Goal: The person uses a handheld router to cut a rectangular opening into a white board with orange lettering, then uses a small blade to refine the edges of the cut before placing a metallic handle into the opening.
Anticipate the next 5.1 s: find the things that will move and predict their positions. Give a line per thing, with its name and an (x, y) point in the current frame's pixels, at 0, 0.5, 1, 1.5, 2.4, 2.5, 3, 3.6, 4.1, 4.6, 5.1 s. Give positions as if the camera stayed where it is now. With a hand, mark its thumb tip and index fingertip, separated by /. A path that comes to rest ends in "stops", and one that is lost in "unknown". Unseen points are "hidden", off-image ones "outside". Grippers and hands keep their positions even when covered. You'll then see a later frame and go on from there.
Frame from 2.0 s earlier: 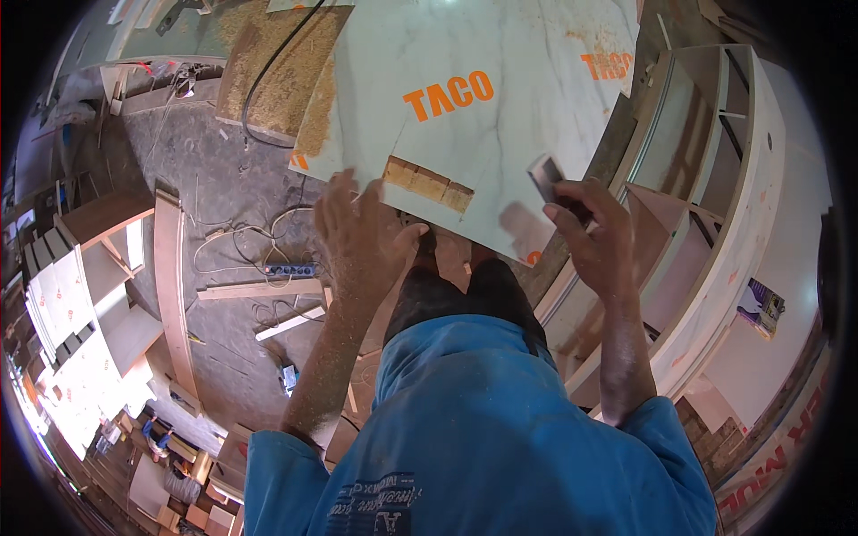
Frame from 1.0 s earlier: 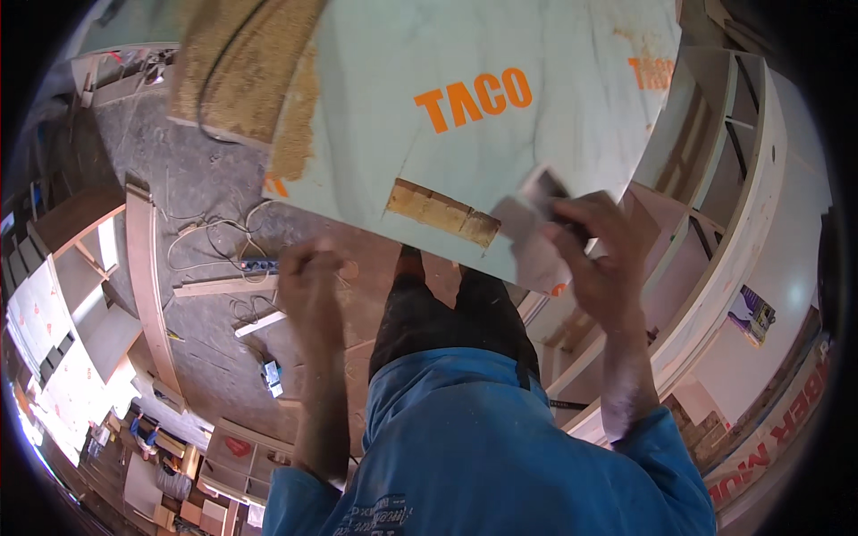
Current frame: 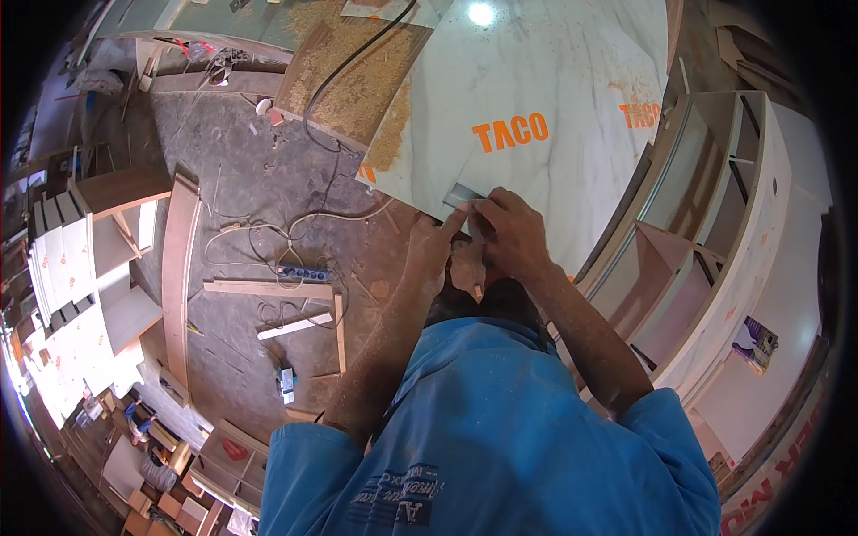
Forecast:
silver recessed metal handle: (472, 205) (485, 212) (485, 211) (479, 210) (456, 225) (457, 225) (442, 229) (462, 216) (481, 206) (557, 118) (563, 66)
left hand: (464, 209)/(468, 210) (461, 197)/(453, 190) (455, 184)/(445, 187) (462, 190)/(457, 190) (476, 221)/(467, 227) (477, 222)/(467, 227) (459, 222)/(453, 232) (443, 202)/(435, 223) (311, 272)/(312, 277) (283, 281)/(284, 292) (271, 231)/(266, 247)
right hand: (477, 220)/(479, 207) (536, 225)/(554, 230) (517, 225)/(549, 231) (513, 228)/(542, 227) (566, 296)/(567, 306) (561, 299)/(561, 309) (564, 295)/(565, 301) (613, 235)/(614, 237) (503, 202)/(507, 195) (567, 127)/(572, 124) (573, 110)/(562, 104)

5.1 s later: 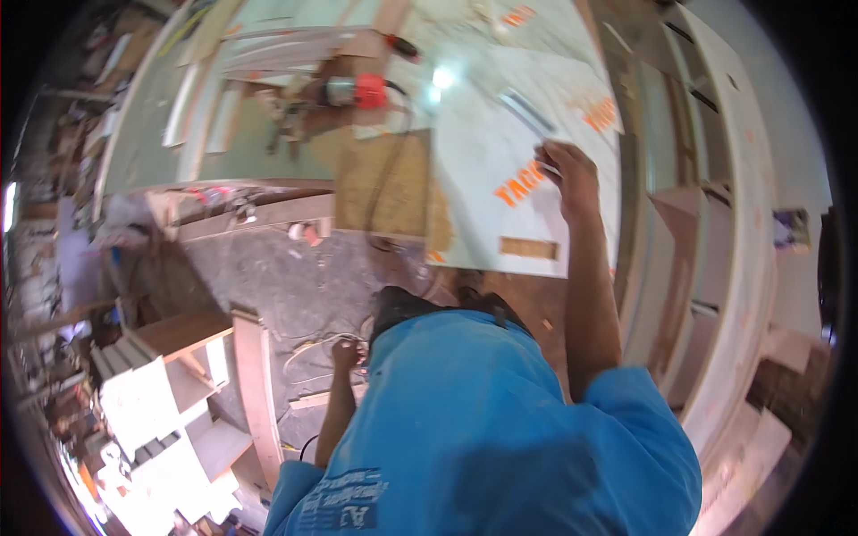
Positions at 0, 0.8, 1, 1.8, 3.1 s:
red and silver handheld router: (343, 91) (343, 91) (354, 95) (413, 348) (533, 362)
left hand: (356, 333)/(355, 347) (233, 233)/(237, 247) (191, 177)/(195, 193) (426, 334)/(445, 332) (607, 214)/(612, 199)
right hand: (552, 147)/(543, 145) (350, 74)/(342, 87) (345, 80)/(340, 90) (378, 322)/(420, 331) (534, 335)/(560, 356)

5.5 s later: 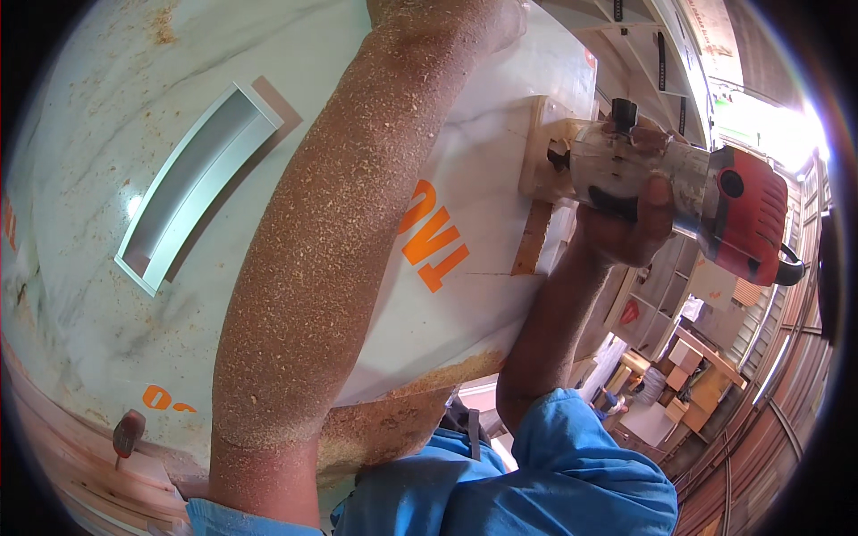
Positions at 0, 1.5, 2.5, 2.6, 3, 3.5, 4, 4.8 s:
red and silver handheld router: (670, 188) (670, 186) (671, 193) (668, 197) (652, 256) (647, 268) (716, 299) (572, 288)
left hand: outside outside outside outside outside outside outside (512, 8)/outside
right hand: (646, 185)/(678, 135) (660, 182)/(654, 128) (662, 195)/(666, 135) (657, 198)/(664, 141) (627, 260)/(667, 195) (621, 275)/(655, 195) (727, 320)/(736, 270) (577, 287)/(567, 277)

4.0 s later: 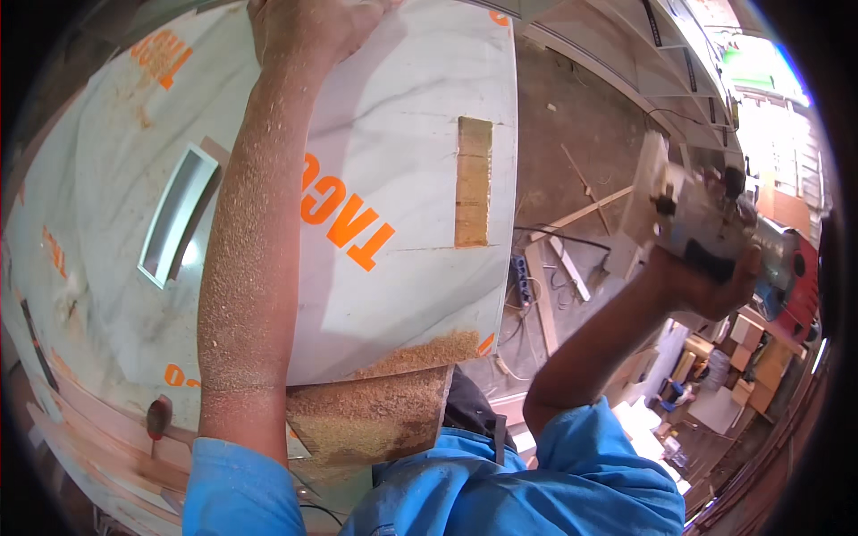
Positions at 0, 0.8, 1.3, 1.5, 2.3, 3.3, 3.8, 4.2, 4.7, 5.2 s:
silver recessed metal handle: (176, 214) (176, 214) (176, 214) (176, 214) (372, 157) (434, 157) (425, 154) (428, 154) (423, 152) (423, 159)
red and silver handheld router: (731, 241) (593, 268) (605, 290) (609, 298) (614, 363) (602, 367) (599, 364) (600, 363) (601, 361) (612, 345)
left hand: outside (380, 10)/(368, 5) (457, 271)/(459, 251) (385, 241)/(364, 219) (400, 176)/(342, 181) (441, 137)/(414, 146) (427, 125)/(400, 139) (432, 131)/(410, 140) (431, 129)/(404, 134) (432, 174)/(370, 169)
right hand: (749, 265)/(747, 200) (598, 266)/(587, 258) (608, 285)/(599, 279) (612, 296)/(604, 290) (623, 356)/(614, 347) (611, 360)/(603, 351) (606, 358)/(598, 349) (607, 359)/(600, 349) (608, 356)/(599, 346) (616, 340)/(604, 331)

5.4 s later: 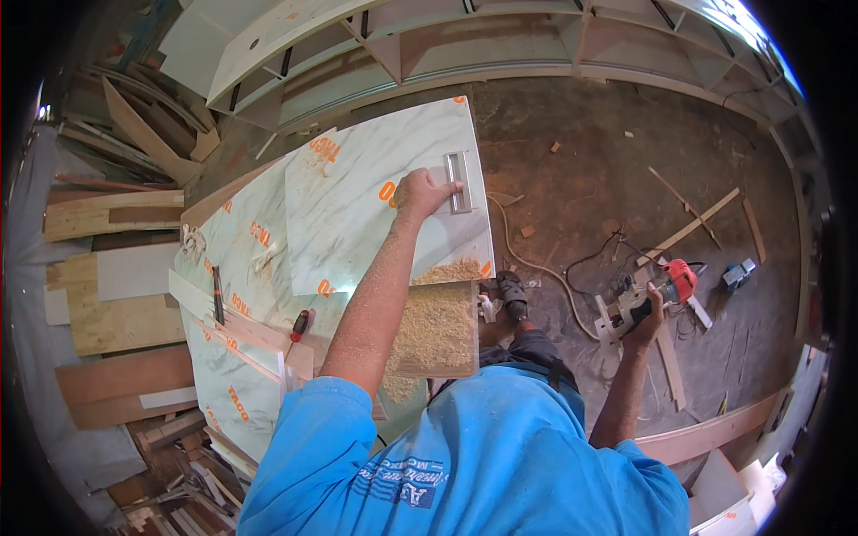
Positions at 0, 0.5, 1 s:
red and silver handheld router: (654, 295) (582, 277) (489, 413)
left hand: (460, 187)/(429, 193) (473, 251)/(473, 246) (433, 443)/(438, 432)
right hand: (651, 287)/(647, 284) (557, 297)/(581, 261) (478, 439)/(473, 401)

